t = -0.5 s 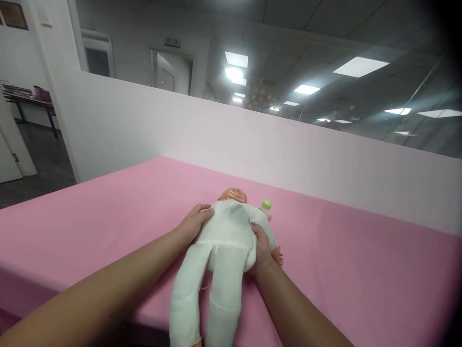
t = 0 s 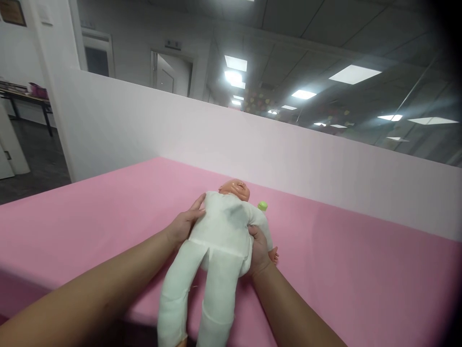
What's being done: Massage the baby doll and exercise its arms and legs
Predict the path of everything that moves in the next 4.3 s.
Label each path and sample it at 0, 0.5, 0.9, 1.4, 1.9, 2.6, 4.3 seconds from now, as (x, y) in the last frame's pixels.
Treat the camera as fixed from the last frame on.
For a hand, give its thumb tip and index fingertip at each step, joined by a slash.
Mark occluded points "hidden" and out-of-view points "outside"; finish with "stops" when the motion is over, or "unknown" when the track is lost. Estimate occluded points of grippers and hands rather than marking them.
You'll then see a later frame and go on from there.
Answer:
left hand: (208, 210)/(212, 194) (210, 215)/(211, 201) (212, 225)/(207, 213) (215, 191)/(213, 194) unknown

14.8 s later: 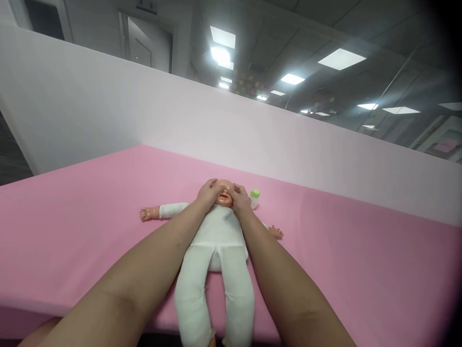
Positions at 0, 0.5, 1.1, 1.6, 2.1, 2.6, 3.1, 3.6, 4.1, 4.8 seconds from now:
left hand: (223, 187)/(218, 180) (221, 184)/(219, 180) (225, 186)/(220, 180) (220, 184)/(219, 180) (214, 187)/(215, 185) (222, 198)/(217, 188) (224, 202)/(218, 195) (217, 196)/(217, 198) (225, 201)/(216, 196) (219, 198)/(214, 191)
right hand: (228, 188)/(233, 184) (233, 187)/(233, 184) (229, 187)/(235, 184) (233, 187)/(233, 185) (237, 189)/(233, 187) (228, 201)/(236, 191) (225, 204)/(232, 195) (231, 202)/(232, 205) (228, 204)/(236, 191) (233, 203)/(233, 202)

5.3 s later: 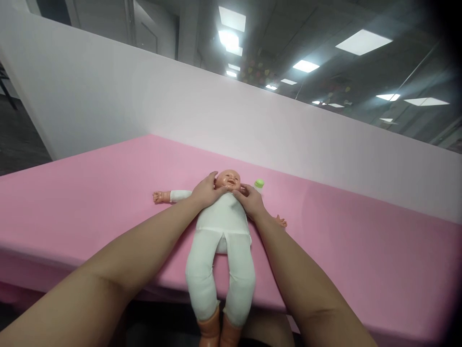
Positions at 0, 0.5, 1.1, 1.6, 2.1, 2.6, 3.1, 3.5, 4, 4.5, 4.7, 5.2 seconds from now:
left hand: (227, 186)/(217, 172) (228, 187)/(219, 175) (223, 179)/(220, 179) (228, 190)/(221, 178) (222, 184)/(221, 178) (229, 189)/(222, 180) (223, 182)/(221, 181) (229, 187)/(222, 183) (227, 185)/(221, 185) (220, 179)/(219, 187) (226, 186)/(220, 182) (223, 183)/(219, 176)

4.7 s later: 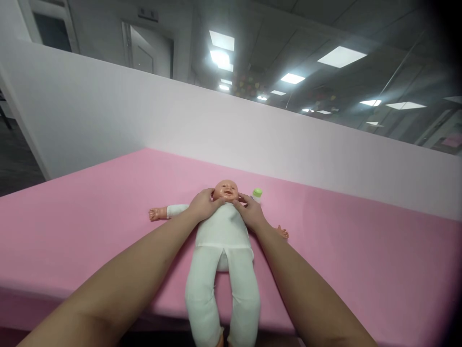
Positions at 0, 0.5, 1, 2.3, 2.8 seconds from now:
left hand: (224, 198)/(218, 194) (221, 195)/(218, 187) (216, 191)/(217, 187) unknown

